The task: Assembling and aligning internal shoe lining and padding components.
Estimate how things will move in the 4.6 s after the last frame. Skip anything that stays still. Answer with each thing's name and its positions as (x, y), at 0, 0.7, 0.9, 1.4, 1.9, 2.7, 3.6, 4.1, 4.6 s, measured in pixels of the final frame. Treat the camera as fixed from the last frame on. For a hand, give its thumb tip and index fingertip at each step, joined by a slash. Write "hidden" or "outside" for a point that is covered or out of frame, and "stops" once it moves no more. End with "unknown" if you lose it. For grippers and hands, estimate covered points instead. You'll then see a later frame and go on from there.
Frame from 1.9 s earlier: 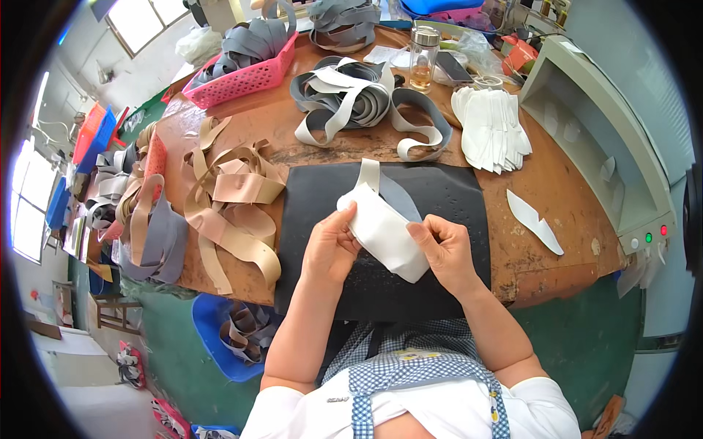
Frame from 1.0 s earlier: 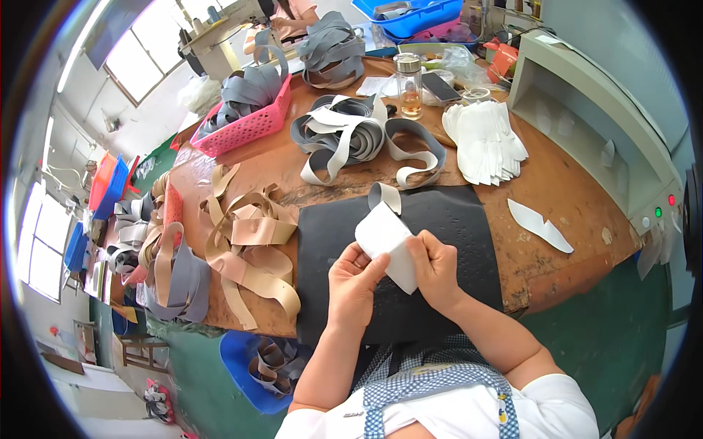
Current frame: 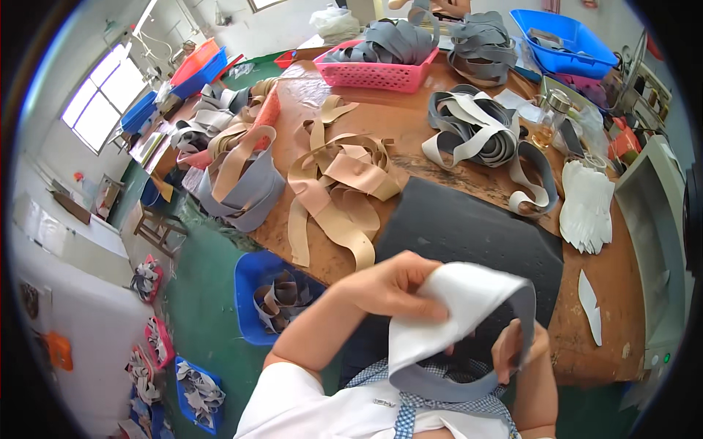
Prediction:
gray and white fabric loop (shoe upper): (467, 313) (464, 195) (476, 204) stops
tan lining strip: (324, 209) (324, 209) (335, 226) (327, 162) (465, 293) (470, 340) (518, 313) (510, 288) (619, 268)
left hand: (440, 319)/(465, 297) (462, 273)/(492, 235) (333, 188)/(310, 166) (309, 109)/(318, 110) (420, 302)/(428, 272) (508, 299)/(504, 295) (562, 238)/(552, 238) (491, 292)/(490, 285) (474, 240)/(472, 232)
right hand: (531, 360)/(505, 355) (487, 158)/(479, 139) (529, 179)/(519, 159) (411, 336)/(393, 323) (521, 289)/(504, 265) (446, 379)/(438, 366) (502, 354)/(494, 341) (557, 276)/(543, 281) (642, 308)/(638, 299)

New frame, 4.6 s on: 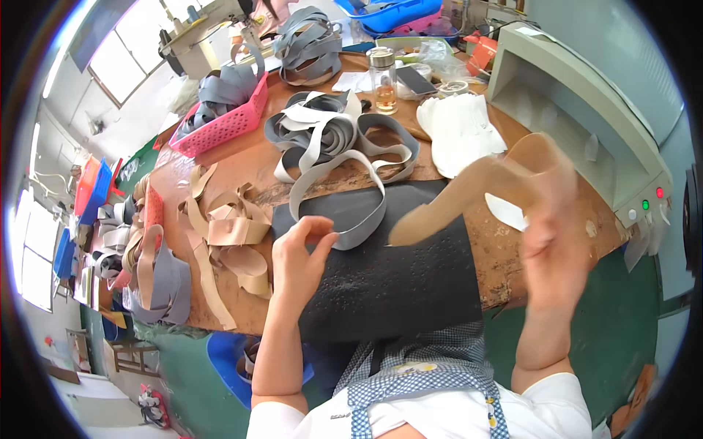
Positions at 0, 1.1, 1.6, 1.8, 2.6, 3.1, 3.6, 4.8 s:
gray and white fabric loop (shoe upper): (338, 200) (338, 200) (339, 235) (336, 243) (347, 255) (346, 255) (347, 253) (357, 263)
tan lining strip: (500, 181) (447, 295) (362, 308) (351, 305) (354, 321) (354, 320) (355, 318) (354, 294)
left hand: (338, 238)/(333, 232) (353, 243)/(340, 212) (338, 276)/(335, 262) (335, 291)/(334, 278) (349, 292)/(347, 273) (346, 289)/(346, 272) (344, 287)/(345, 277) (354, 302)/(351, 301)
right hand: (559, 204)/(548, 197) (459, 337)/(443, 314) (367, 260)/(355, 254) (361, 268)/(351, 264) (374, 278)/(360, 270) (376, 276)/(360, 269) (371, 284)/(362, 272) (368, 275)/(366, 258)

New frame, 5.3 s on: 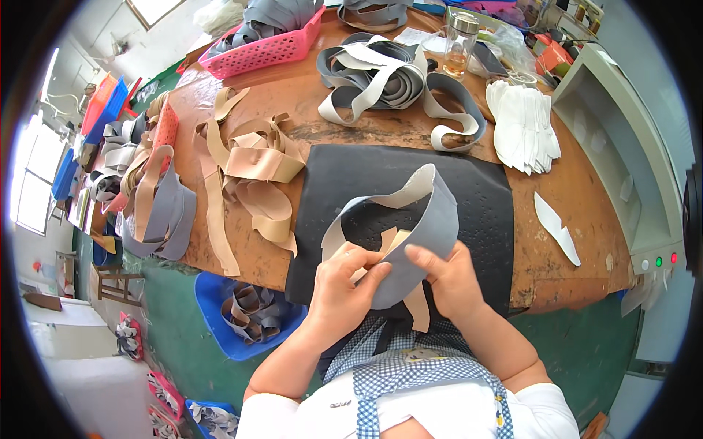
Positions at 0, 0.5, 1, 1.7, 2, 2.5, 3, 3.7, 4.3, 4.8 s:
gray and white fabric loop (shoe upper): (401, 236) (401, 241) (396, 250) (391, 258) (392, 261) (389, 268) (387, 274) (375, 278) (387, 276) (384, 277)
tan lining strip: (395, 247) (390, 246) (388, 248) (387, 248) (388, 248) (389, 248) (389, 246) (366, 333) (361, 327) (356, 321)
left hand: (385, 269)/(383, 261) (384, 280)/(384, 271) (387, 285)/(381, 279) (397, 277)/(392, 270) (399, 272)/(392, 270) (399, 276)/(392, 271) (403, 272)/(398, 263) (393, 265)/(391, 263) (393, 269)/(394, 265) (377, 237)/(401, 242)
right hand: (411, 253)/(408, 240) (422, 246)/(423, 227) (421, 241)/(418, 226) (417, 243)/(410, 225) (419, 247)/(417, 226) (415, 251)/(411, 229) (411, 253)/(411, 238) (399, 255)/(391, 239) (412, 247)/(412, 238) (399, 246)/(397, 235)

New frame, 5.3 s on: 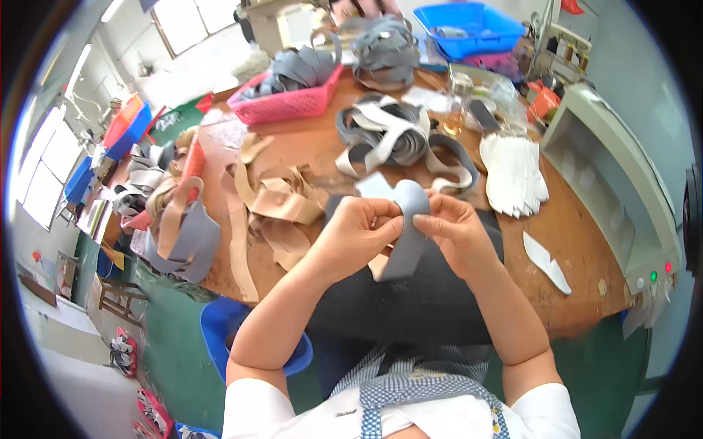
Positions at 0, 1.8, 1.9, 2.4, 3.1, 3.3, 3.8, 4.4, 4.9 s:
gray and white fabric loop (shoe upper): (402, 225) (417, 231) (416, 230) (418, 230) (430, 234) (427, 223) (390, 250) (452, 251) (432, 261)
tan lining strip: (379, 264) (384, 241) (383, 240) (384, 239) (397, 245) (398, 233) (364, 237) (430, 246) (420, 253)
left hand: (405, 218)/(412, 223) (440, 281)/(437, 278) (439, 282)/(437, 278) (444, 279)/(441, 275) (424, 292)/(422, 286) (387, 267)/(393, 257) (431, 290)/(441, 270) (395, 281)/(399, 274) (384, 275)/(397, 259)
right hand: (423, 221)/(422, 209) (448, 273)/(452, 264) (457, 262)/(457, 257) (454, 268)/(459, 262) (472, 207)/(478, 200) (474, 174)/(472, 171) (438, 290)/(441, 250) (419, 302)/(429, 287) (429, 309)/(433, 301)

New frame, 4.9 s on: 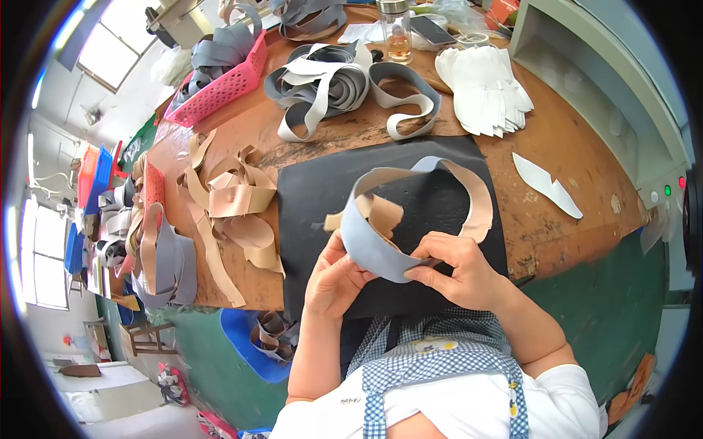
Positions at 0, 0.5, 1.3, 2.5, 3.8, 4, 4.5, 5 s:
gray and white fabric loop (shoe upper): (404, 219) (395, 229) (400, 221) (407, 216) (441, 232) (442, 233) (444, 239) (440, 246)
tan lining strip: (387, 214) (387, 223) (396, 211) (389, 214) (420, 217) (421, 217) (422, 219) (417, 223)
left hand: (351, 251)/(364, 225) (354, 270)/(350, 228) (309, 242)/(356, 228) (389, 261)/(379, 243) (412, 268)/(408, 256) (405, 258)/(401, 251) (406, 258)/(402, 254) (402, 253)/(396, 254)
right hand: (412, 279)/(415, 269) (406, 287)/(414, 269) (402, 275)/(418, 261) (408, 265)/(417, 260) (433, 276)/(437, 274) (437, 280)/(439, 278) (434, 274)/(436, 273) (425, 276)/(427, 275)

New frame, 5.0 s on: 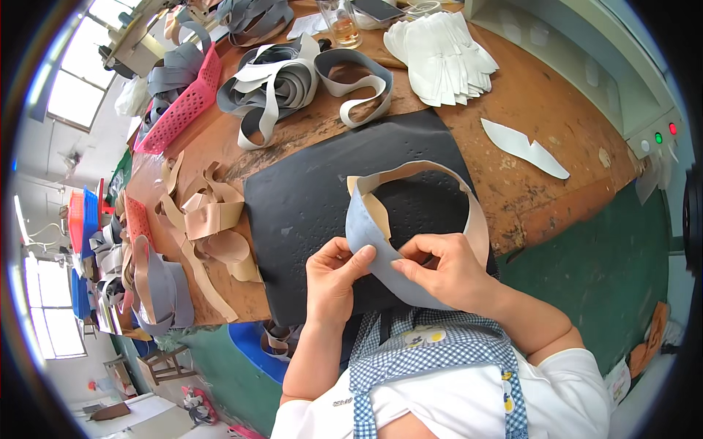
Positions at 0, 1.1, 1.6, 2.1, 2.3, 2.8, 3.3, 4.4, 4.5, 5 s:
gray and white fabric loop (shoe upper): (409, 234) (406, 235) (400, 238) (403, 239) (400, 236) (345, 171) (370, 199) (358, 215) (357, 218) (360, 230)
tan lining strip: (380, 214) (406, 199) (411, 180) (413, 178) (411, 172) (319, 209) (359, 239) (341, 248) (342, 248) (377, 247)
left hand: (369, 248)/(364, 249) (377, 248)/(379, 243) (375, 244)/(371, 240) (371, 246)/(372, 242) (366, 241)/(365, 233) (392, 256)/(392, 237) (392, 247)/(389, 241) (374, 253)/(370, 244) (373, 254)/(368, 244) (377, 256)/(368, 250)
right hand: (397, 268)/(401, 266) (394, 233)/(388, 237) (386, 250)/(383, 244) (390, 251)/(385, 242) (386, 246)/(379, 234) (386, 222)/(365, 208) (424, 261)/(416, 261) (399, 232)/(397, 228) (390, 229)/(394, 224) (400, 230)/(407, 229)

